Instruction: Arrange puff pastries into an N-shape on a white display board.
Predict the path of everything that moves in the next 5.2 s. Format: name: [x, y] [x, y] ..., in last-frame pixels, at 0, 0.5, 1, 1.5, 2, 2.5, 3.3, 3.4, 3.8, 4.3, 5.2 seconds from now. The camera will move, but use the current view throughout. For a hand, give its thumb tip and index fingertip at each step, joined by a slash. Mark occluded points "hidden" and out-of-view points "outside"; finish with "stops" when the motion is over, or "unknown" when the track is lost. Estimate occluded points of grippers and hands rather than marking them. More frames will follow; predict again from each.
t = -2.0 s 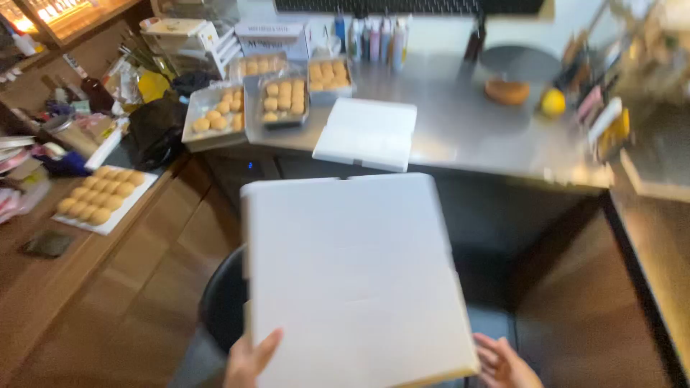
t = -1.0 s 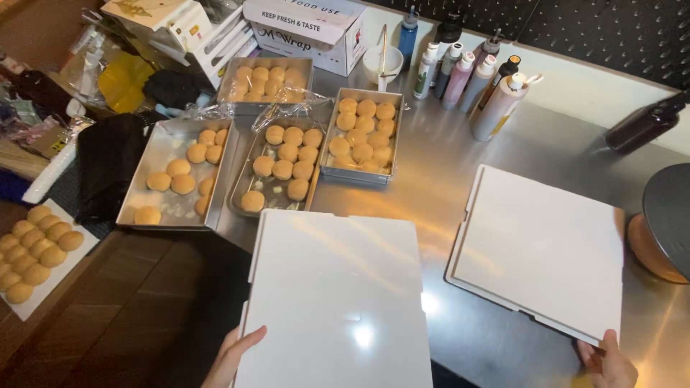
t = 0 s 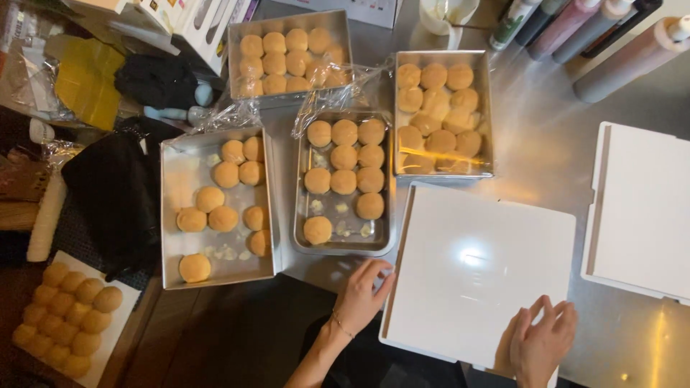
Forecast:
round golden puff pastry: [370, 206] [370, 206] [374, 216] [432, 216] [434, 214] [434, 214] [434, 214] [435, 211] [435, 206] [431, 206] [429, 211]
round golden puff pastry: [370, 179] [370, 179] [370, 179] [370, 179] [370, 179] [370, 179] [373, 181] [376, 181] [422, 231] [427, 234] [425, 241]
left hand: [391, 278]/[387, 266] [380, 226]/[362, 201] [386, 226]/[365, 202] [441, 226]/[426, 199] [442, 226]/[433, 190] [373, 196]/[352, 165] [383, 196]/[365, 170] [385, 195]/[367, 169] [436, 236]/[409, 220] [440, 253]/[420, 226] [437, 254]/[418, 232]
right hand: [520, 315]/[542, 300] [493, 306]/[512, 297] [489, 329]/[512, 315] [528, 341]/[542, 326] [504, 322]/[518, 308] [456, 275]/[468, 259] [437, 232]/[465, 207] [430, 227]/[456, 197] [440, 224]/[450, 191] [441, 213]/[447, 192] [424, 216]/[443, 200]

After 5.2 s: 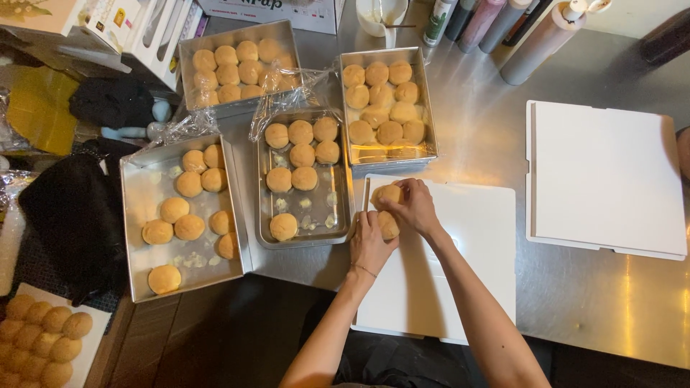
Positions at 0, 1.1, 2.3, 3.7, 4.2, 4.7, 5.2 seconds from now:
round golden puff pastry: [278, 179] [276, 181] [388, 253] [382, 249] stops
round golden puff pastry: [304, 178] [304, 178] [304, 178] [253, 207] [245, 238] [372, 277] [375, 273]
round golden puff pastry: [302, 155] [302, 155] [302, 155] [302, 155] [289, 156] [427, 298] [431, 300]
left hand: [397, 236]/[376, 217] [271, 190]/[279, 164] [394, 268]/[379, 241] [246, 208]/[254, 201] [235, 238]/[243, 226] [383, 287]/[370, 263] [385, 296]/[366, 263]
right hand: [381, 202]/[398, 185] [408, 231]/[409, 224] [405, 258]/[402, 246] [294, 165]/[301, 150] [285, 172]/[290, 141] [419, 294]/[430, 284] [424, 307]/[430, 289]

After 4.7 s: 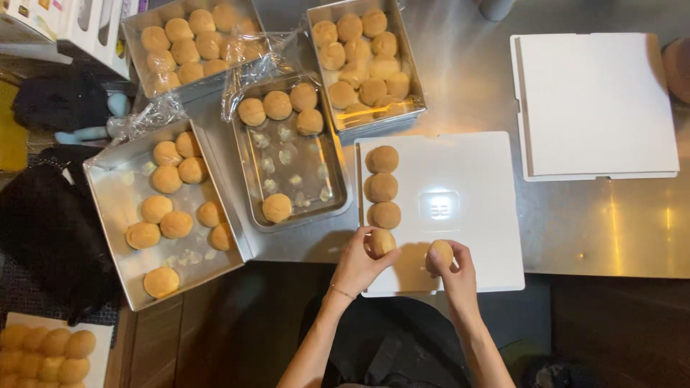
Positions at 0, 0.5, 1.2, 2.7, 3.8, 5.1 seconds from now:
round golden puff pastry: [440, 254] [444, 255] [551, 226] [579, 236] [399, 275] [390, 264]
left hand: [395, 250]/[377, 228] [397, 259]/[372, 229] [395, 263]/[381, 235] [393, 262]/[371, 236] [387, 258]/[378, 227] [390, 195]/[376, 176]
right hand: [432, 251]/[440, 240] [438, 263]/[441, 245] [531, 221]/[564, 223] [410, 233]/[435, 201] [394, 290]/[405, 256] [408, 208]/[413, 197]

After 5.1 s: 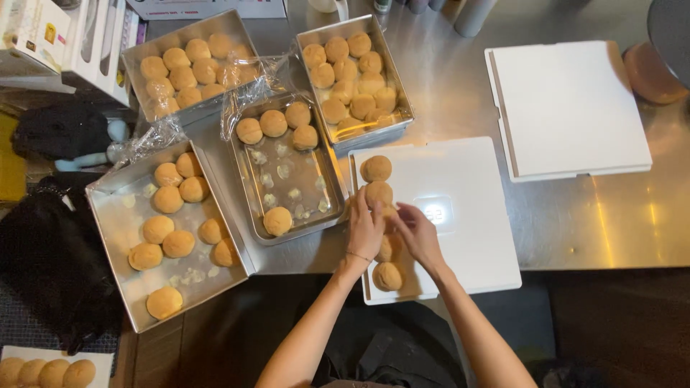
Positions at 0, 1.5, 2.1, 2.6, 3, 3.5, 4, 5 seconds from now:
round golden puff pastry: [158, 228] [158, 228] [155, 221] [128, 215] [421, 248] [498, 253] [502, 260] [508, 259]
left hand: [379, 205]/[364, 188] [239, 267]/[225, 259] [168, 217]/[135, 213] [158, 212]/[127, 211] [430, 261]/[417, 227] [480, 259]/[465, 245] [387, 293]/[378, 286] [413, 283]/[382, 261]
right hand: [397, 217]/[401, 205] [388, 168]/[384, 156] [355, 168]/[352, 159] [372, 203]/[373, 189] [413, 273]/[426, 223] [500, 270]/[505, 239] [505, 278]/[504, 241] [508, 282]/[503, 239]

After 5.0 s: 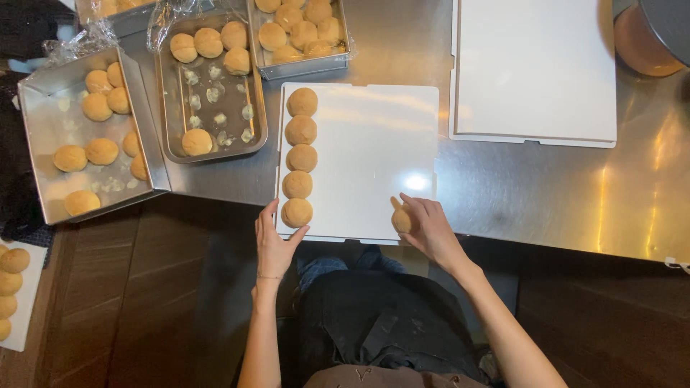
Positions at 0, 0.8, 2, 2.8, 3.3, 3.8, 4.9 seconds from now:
round golden puff pastry: [403, 220] [389, 218] stops
round golden puff pastry: hidden hidden hidden [326, 64] [378, 99] [395, 180] hidden
left hand: [305, 228]/[275, 200] [250, 178]/[231, 160] [252, 59]/[243, 32] [213, 45]/[210, 33] [289, 108]/[295, 101] [382, 185]/[383, 176] [241, 83]/[247, 78]
right hand: [399, 242]/[400, 198] [391, 197]/[400, 165] outside [327, 46]/[338, 44] [361, 108]/[394, 97] [395, 178]/[408, 178] [313, 29]/outside

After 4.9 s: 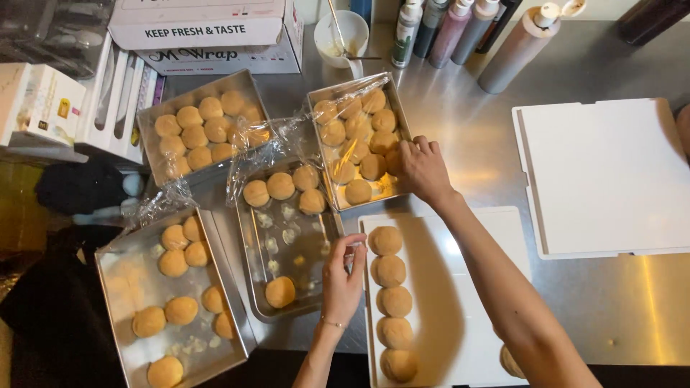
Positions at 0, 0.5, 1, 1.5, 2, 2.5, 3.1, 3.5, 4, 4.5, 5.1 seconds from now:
round golden puff pastry: [397, 161] [396, 155] [486, 197] [517, 286] [513, 295] [520, 301] [508, 297] [587, 295] [597, 303] stops
round golden puff pastry: [372, 166] [372, 166] [372, 166] [372, 166] [372, 166] [372, 166] [372, 166] [371, 166] [373, 169] [508, 278] [507, 292]
left hand: [364, 249]/[364, 240] [355, 168]/[353, 159] [398, 128]/[383, 110] [413, 131]/[392, 115] [491, 301]/[480, 286] [485, 305]/[484, 288] [395, 222]/[385, 209] [378, 180]/[376, 149] [375, 180]/[374, 155] [524, 283]/[494, 267] [500, 287]/[490, 282]
right hand: [402, 170]/[405, 145] [397, 159]/[395, 138] [469, 207]/[493, 188] [511, 304]/[508, 270] [522, 285]/[509, 275] [534, 288]/[521, 277] [489, 295]/[508, 271] [561, 288]/[597, 284] [577, 297]/[616, 289] [537, 284]/[524, 272] [528, 293]/[520, 281]

